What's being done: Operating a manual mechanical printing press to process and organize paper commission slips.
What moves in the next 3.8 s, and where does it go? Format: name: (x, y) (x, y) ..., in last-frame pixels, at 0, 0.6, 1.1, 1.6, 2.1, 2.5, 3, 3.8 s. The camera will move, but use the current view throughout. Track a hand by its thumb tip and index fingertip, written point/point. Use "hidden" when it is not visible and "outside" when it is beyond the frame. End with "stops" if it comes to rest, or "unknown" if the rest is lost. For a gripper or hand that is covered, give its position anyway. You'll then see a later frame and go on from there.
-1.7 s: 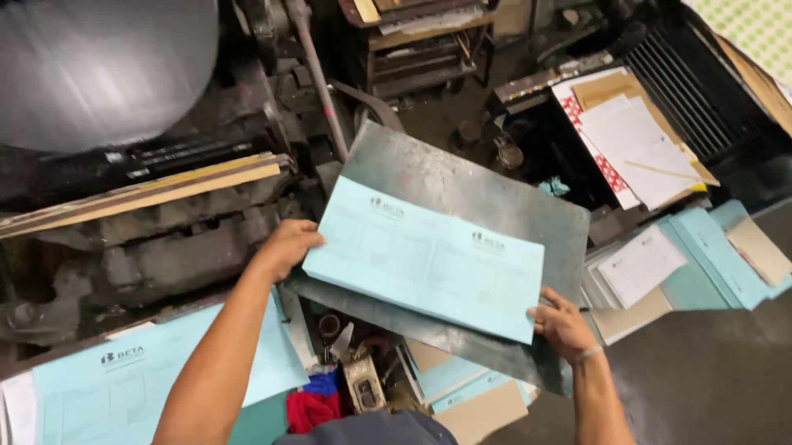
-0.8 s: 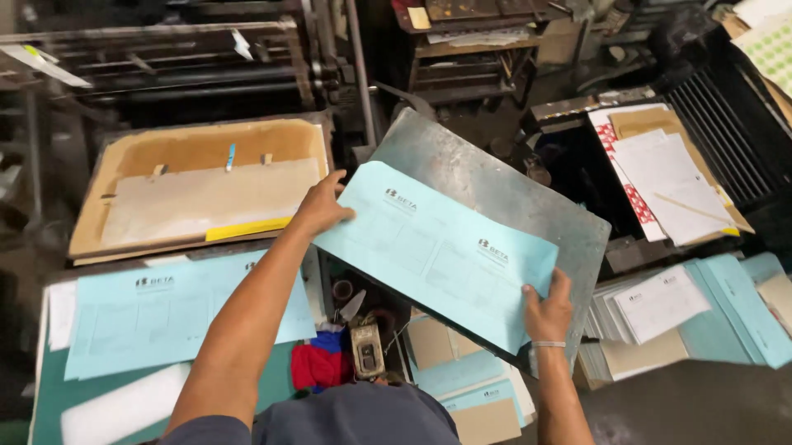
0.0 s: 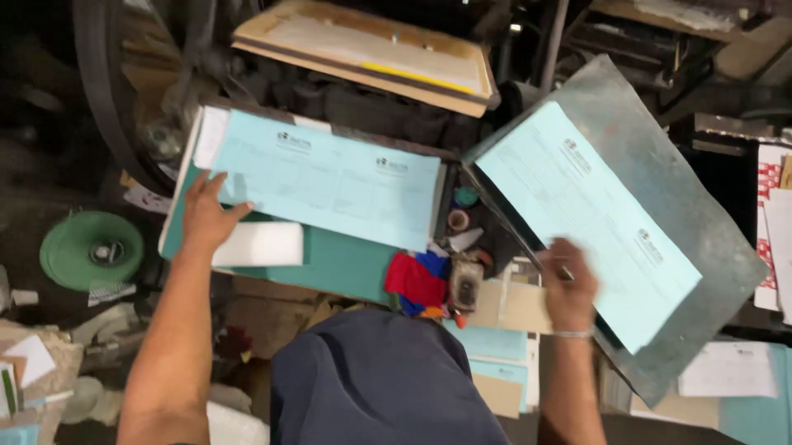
white foam block: (254, 245) (278, 258) (323, 283) (394, 308) (380, 303) stops
left hand: (248, 204)/(220, 171) (263, 252)/(254, 222) (303, 289)/(298, 263) (365, 307)/(384, 288) (359, 285)/(358, 277) (262, 207)/(223, 147) (275, 198)/(235, 144) (277, 196)/(234, 141)
right hand: (549, 253)/(562, 237) (421, 224)/(430, 196) (414, 227)/(427, 203) (415, 228)/(427, 207) (396, 247)/(405, 223) (394, 237)/(404, 193) (476, 218)/(480, 204) (517, 182)/(536, 175)

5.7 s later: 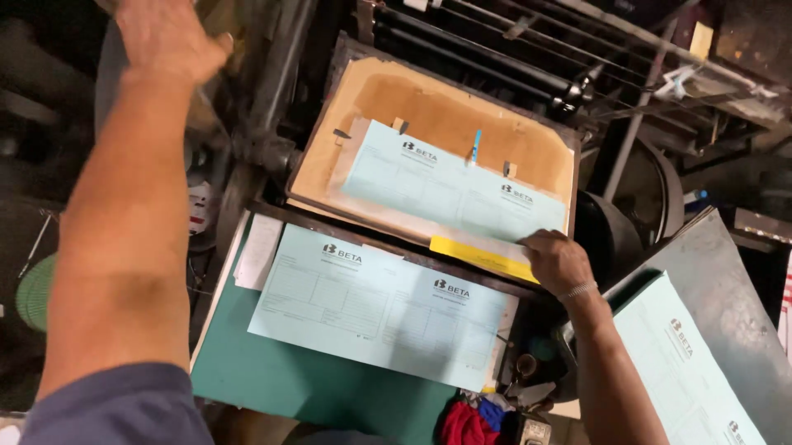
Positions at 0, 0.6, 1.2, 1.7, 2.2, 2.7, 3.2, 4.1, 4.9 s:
light blue commission slip: (452, 192) hidden hidden (408, 178) (446, 189) (548, 273) (644, 391) (605, 348) (412, 297)
light blue commission slip: hidden (704, 435) (684, 444) (541, 264) (467, 191) (572, 275) (666, 407) (653, 392) (697, 427)
right hand: (527, 251)/(523, 244) (591, 380)/(639, 366) outside/(629, 429) (613, 355)/(602, 341) (495, 262)/(508, 219) (648, 360)/(636, 330) outside outside (621, 430)/(672, 416)

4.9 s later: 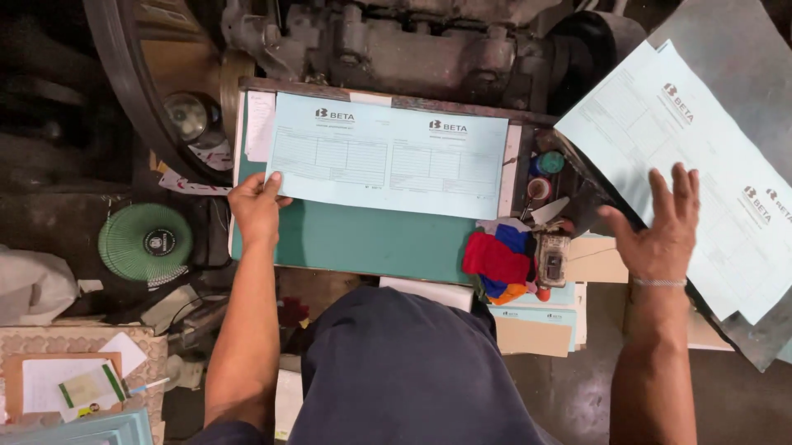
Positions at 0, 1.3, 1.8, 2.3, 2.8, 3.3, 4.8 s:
press lever with orange handle: hidden hidden hidden hidden outside hidden (66, 129)
light blue commission slip: (387, 157) (373, 155) (367, 149) stops
light blue commission slip: (681, 177) (660, 181) (597, 170) (581, 147) (468, 80) (409, 42) (365, 34)
left hand: (280, 174)/(278, 176) (311, 196)/(255, 150) (502, 176)/(556, 151) (402, 54)/(398, 45) outside outside (343, 78)/(335, 44)
right hand: (606, 209)/(656, 178) (615, 201)/(615, 194) (566, 201)/(563, 189) (632, 231)/(622, 224) (548, 100)/(535, 95) (478, 77)/(471, 48) (573, 99)/(563, 98)

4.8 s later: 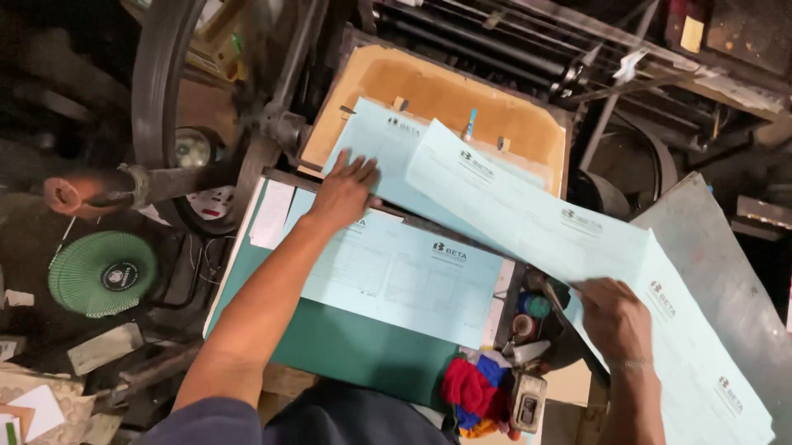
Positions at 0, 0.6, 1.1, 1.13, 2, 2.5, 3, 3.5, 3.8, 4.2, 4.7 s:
light blue commission slip: (402, 161) (384, 278) (396, 275) (396, 275) (396, 275) hidden hidden hidden hidden hidden hidden
light blue commission slip: (526, 213) (451, 159) (437, 169) (436, 170) (415, 185) (375, 291) (410, 281) (407, 299) (407, 299) hidden hidden
light blue commission slip: hidden hidden (705, 398) (705, 404) (493, 209) (436, 163) (439, 169) (444, 176) (448, 182) (390, 268) (389, 259)
light blue commission slip: hidden hidden hidden hidden hidden hidden (729, 402) (643, 375) (544, 269) (451, 184) (455, 173)
left hand: (375, 201)/(375, 171) (310, 318)/(295, 265) (385, 308)/(370, 255) (411, 315)/(402, 262) (356, 197)/(368, 180) (283, 315)/(287, 283) (356, 316)/(334, 258) (528, 316)/(530, 312) (406, 209)/(415, 166) (313, 258)/(337, 242) (101, 218)/(70, 211)
right hand: (586, 289)/(576, 284) (499, 234)/(499, 209) (631, 381)/(640, 365) (625, 381)/(637, 367) (583, 276)/(571, 269) (502, 217)/(501, 192) (618, 366)/(640, 353) (619, 415)/(616, 400) (616, 349)/(604, 336) (530, 223)/(529, 215) (562, 259)/(571, 241)

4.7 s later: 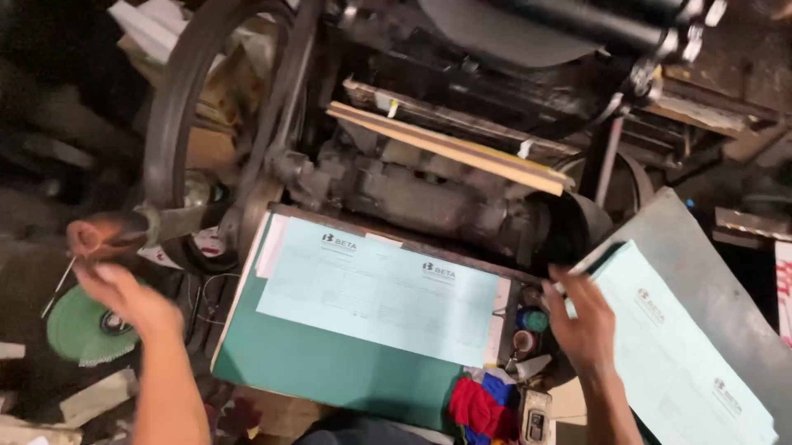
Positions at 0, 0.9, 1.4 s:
press lever with orange handle: (101, 235) (199, 46) (102, 223)
light blue commission slip: (438, 211) (441, 179) (441, 179)
left hand: (105, 269)/(75, 263) (229, 100)/(211, 47) (241, 318)/(196, 288)
right hand: (548, 286)/(555, 268) (431, 274)/(435, 243) (406, 246)/(416, 216)

